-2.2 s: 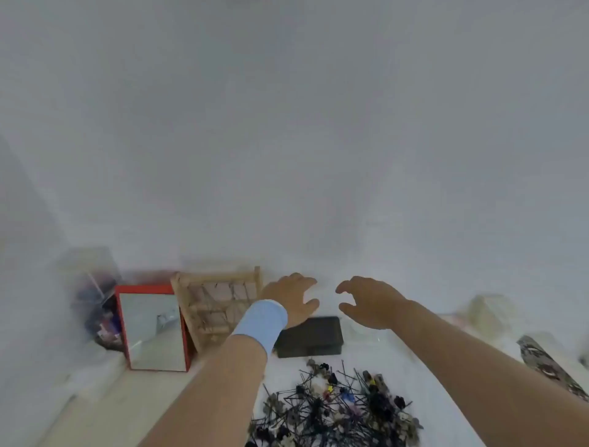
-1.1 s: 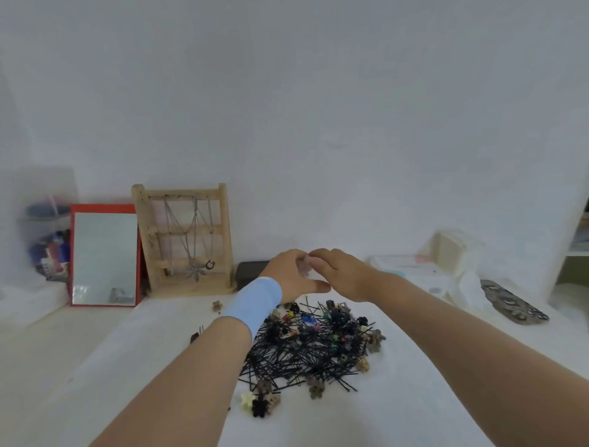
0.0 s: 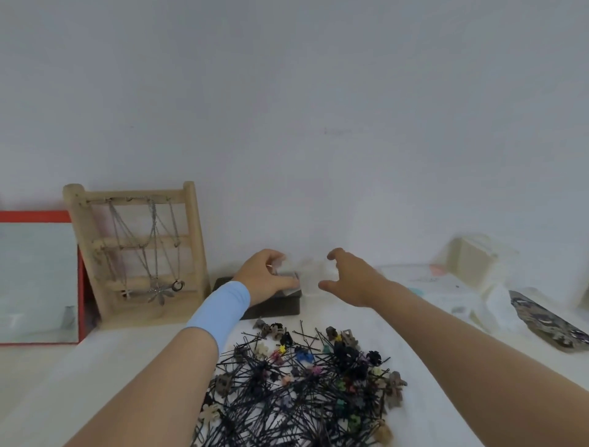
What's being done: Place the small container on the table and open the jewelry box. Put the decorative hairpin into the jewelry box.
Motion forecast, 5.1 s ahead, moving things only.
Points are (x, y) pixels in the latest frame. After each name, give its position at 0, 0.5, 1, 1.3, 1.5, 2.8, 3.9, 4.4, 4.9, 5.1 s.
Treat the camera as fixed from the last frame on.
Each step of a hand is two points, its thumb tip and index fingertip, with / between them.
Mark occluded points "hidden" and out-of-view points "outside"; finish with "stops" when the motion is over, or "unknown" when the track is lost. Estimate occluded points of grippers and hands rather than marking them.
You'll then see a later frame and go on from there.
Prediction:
small clear round container: (287, 280) (280, 275) (216, 325) (218, 327) (217, 341) stops
gray translucent hinged jewelry box: (262, 301) (262, 301) (262, 301) (262, 301) (262, 301) (254, 290) stops
left hand: (298, 281)/(286, 256) (283, 283)/(277, 253) (210, 342)/(214, 299) (217, 345)/(214, 295) (228, 319)/(218, 295) (233, 265)/(235, 251) (246, 313)/(246, 317) (245, 294)/(248, 287) (263, 338)/(276, 330) (268, 341)/(274, 336)
right hand: (318, 281)/(329, 254) (297, 260)/(289, 254) (233, 305)/(230, 316) (238, 316)/(232, 324) (265, 286)/(255, 289) (275, 309)/(275, 265) (279, 299)/(268, 265) (275, 288)/(266, 278) (285, 346)/(279, 338) (282, 335)/(278, 330)

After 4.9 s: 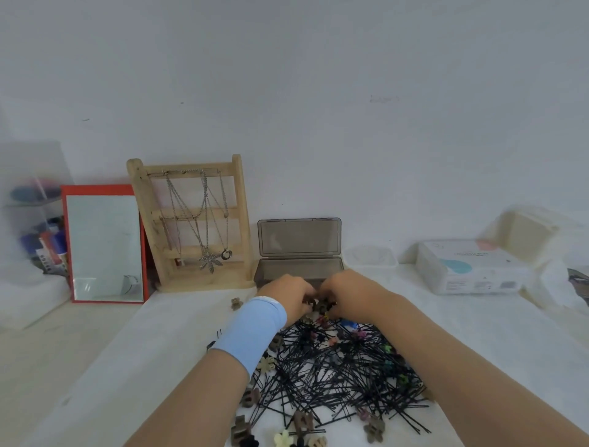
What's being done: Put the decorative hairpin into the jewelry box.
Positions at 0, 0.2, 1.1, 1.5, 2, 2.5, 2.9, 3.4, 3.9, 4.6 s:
tiny tan flower clip: (237, 303) (237, 303) (237, 303) (237, 303) (237, 303) (237, 303) (237, 303) (259, 283) (282, 263) hidden
tiny black flower clip: hidden hidden (322, 304) (322, 304) (322, 304) (316, 266) hidden hidden hidden hidden
left hand: (309, 303)/(320, 297) (313, 307)/(318, 303) (309, 294)/(311, 292) (311, 299)/(313, 301) (307, 305)/(313, 301) (293, 252)/(299, 239) (239, 280)/(254, 277) (233, 290)/(238, 290) (277, 268)/(287, 255) (272, 318)/(258, 281)
right hand: (330, 312)/(323, 305) (327, 301)/(323, 297) (327, 304)/(319, 296) (332, 277)/(327, 278) (333, 295)/(315, 296) (319, 260)/(310, 250) (297, 292)/(281, 295) (300, 290)/(292, 296) (307, 276)/(298, 268) (281, 289)/(274, 285)

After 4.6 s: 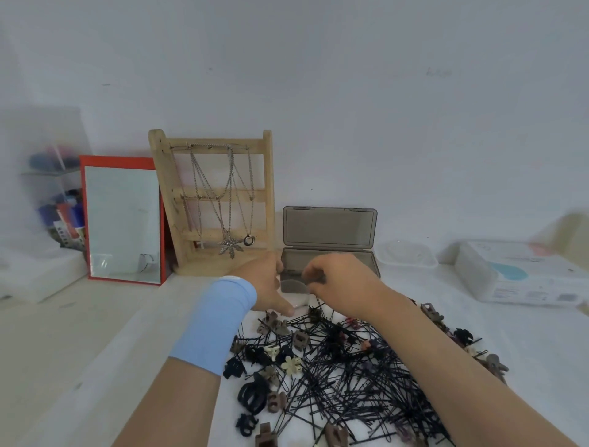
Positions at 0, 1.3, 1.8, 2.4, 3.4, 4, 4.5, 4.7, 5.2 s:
small clear round container: (294, 294) (313, 286) (321, 305) (254, 282) hidden hidden hidden hidden hidden
small dark olive claw clip: (315, 314) (315, 314) (315, 314) (315, 314) (315, 314) (315, 314) (355, 254) hidden hidden
left hand: (297, 314)/(282, 271) (319, 259)/(317, 261) (327, 320)/(320, 273) (258, 291)/(239, 263) (281, 292)/(287, 295) (289, 298)/(293, 297) (325, 257)/(328, 253) (324, 257)/(326, 244) (266, 320)/(275, 319)
right hand: (309, 283)/(301, 278) (313, 293)/(313, 303) (333, 291)/(324, 297) (331, 294)/(320, 298) (321, 297)/(311, 296) (316, 320)/(298, 315) (345, 254)/(340, 252) (349, 257)/(339, 242) (301, 345)/(278, 332)

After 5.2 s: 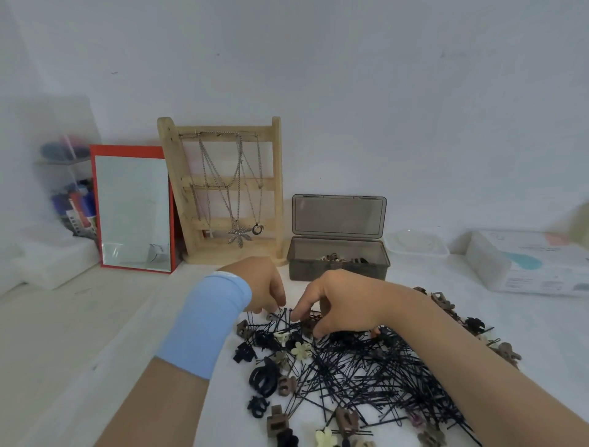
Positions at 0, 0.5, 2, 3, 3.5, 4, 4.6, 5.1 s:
cream flower claw clip: (302, 350) (302, 350) (302, 350) (302, 350) (302, 350) (302, 350) (299, 336) (285, 313)
small taupe square claw clip: (308, 325) (317, 300) hidden hidden hidden hidden hidden hidden
black rounded claw clip: (294, 339) (294, 339) (294, 337) (307, 323) (312, 316) (353, 238) hidden hidden
small cream claw clip: (282, 338) (282, 338) (281, 339) (281, 318) (289, 335) hidden hidden hidden
left hand: (276, 307)/(284, 306) (274, 295)/(272, 288) (278, 352)/(276, 336) (284, 312)/(283, 316) (289, 342)/(295, 329) (325, 249)/(326, 243) (265, 315)/(268, 311) (245, 326)/(255, 327)
right hand: (311, 332)/(288, 318) (308, 311)/(292, 297) (297, 354)/(281, 328) (312, 315)/(293, 314) (317, 323)/(306, 307) (359, 244)/(348, 224) (293, 333)/(281, 322) (287, 317)/(263, 315)

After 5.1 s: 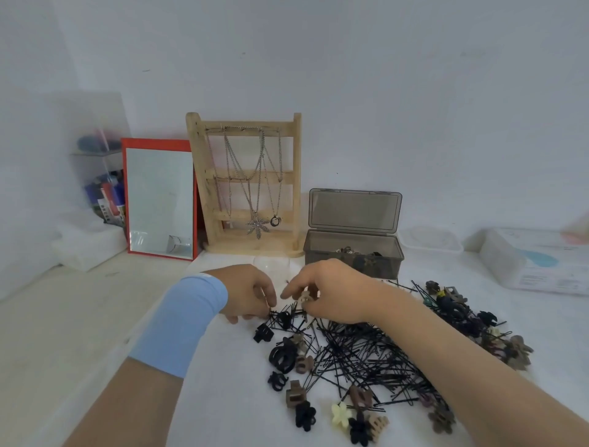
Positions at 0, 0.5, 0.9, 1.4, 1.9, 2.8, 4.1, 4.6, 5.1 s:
large black looped claw clip: (283, 356) (283, 356) (283, 356) (283, 356) (283, 356) (298, 338) (355, 251) (355, 251) hidden
small black claw clip: (263, 333) (268, 330) (301, 272) hidden hidden hidden hidden hidden hidden
small black claw clip: (284, 319) (282, 323) (323, 276) hidden hidden hidden hidden hidden hidden
left hand: (264, 310)/(273, 311) (267, 344)/(266, 329) (300, 280)/(298, 271) (329, 235)/(334, 222) (288, 313)/(287, 320) (315, 362)/(315, 355) (341, 247)/(349, 202) (322, 326)/(325, 327) (307, 402)/(310, 385)
right hand: (305, 302)/(282, 300) (284, 330)/(273, 315) (321, 288)/(319, 276) (370, 237)/(357, 224) (307, 333)/(296, 325) (327, 322)/(316, 324) (369, 239)/(361, 219) (334, 328)/(327, 329) (340, 421)/(323, 399)

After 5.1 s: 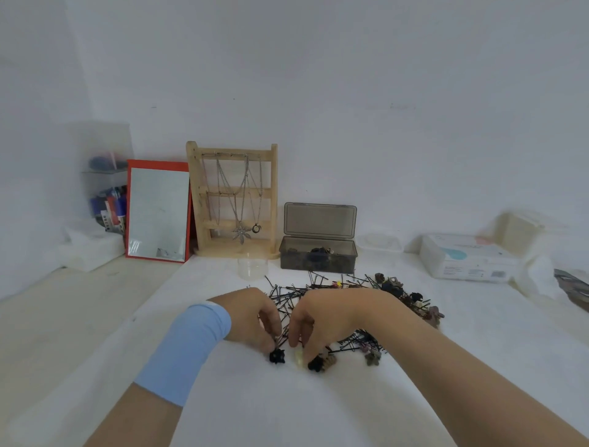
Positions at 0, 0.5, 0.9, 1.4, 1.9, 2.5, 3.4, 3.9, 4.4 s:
black flower claw clip: (277, 356) (277, 356) (277, 360) (278, 334) (279, 308) (240, 298) hidden hidden hidden
black flower claw clip: (317, 364) (317, 364) (317, 364) (317, 364) (330, 348) hidden hidden hidden hidden
left hand: (278, 349)/(280, 337) (258, 304)/(278, 313) (283, 356)/(291, 345) (301, 326)/(317, 337) (288, 323)/(293, 312) (240, 306)/(252, 300) (313, 247)/(322, 224) (340, 274)/(346, 274) (372, 287)/(372, 280)
right hand: (301, 358)/(290, 346) (293, 362)/(288, 347) (313, 317)/(301, 321) (323, 280)/(323, 292) (326, 371)/(315, 358) (260, 331)/(265, 322) (335, 245)/(323, 228) (357, 270)/(351, 271) (389, 284)/(381, 278)

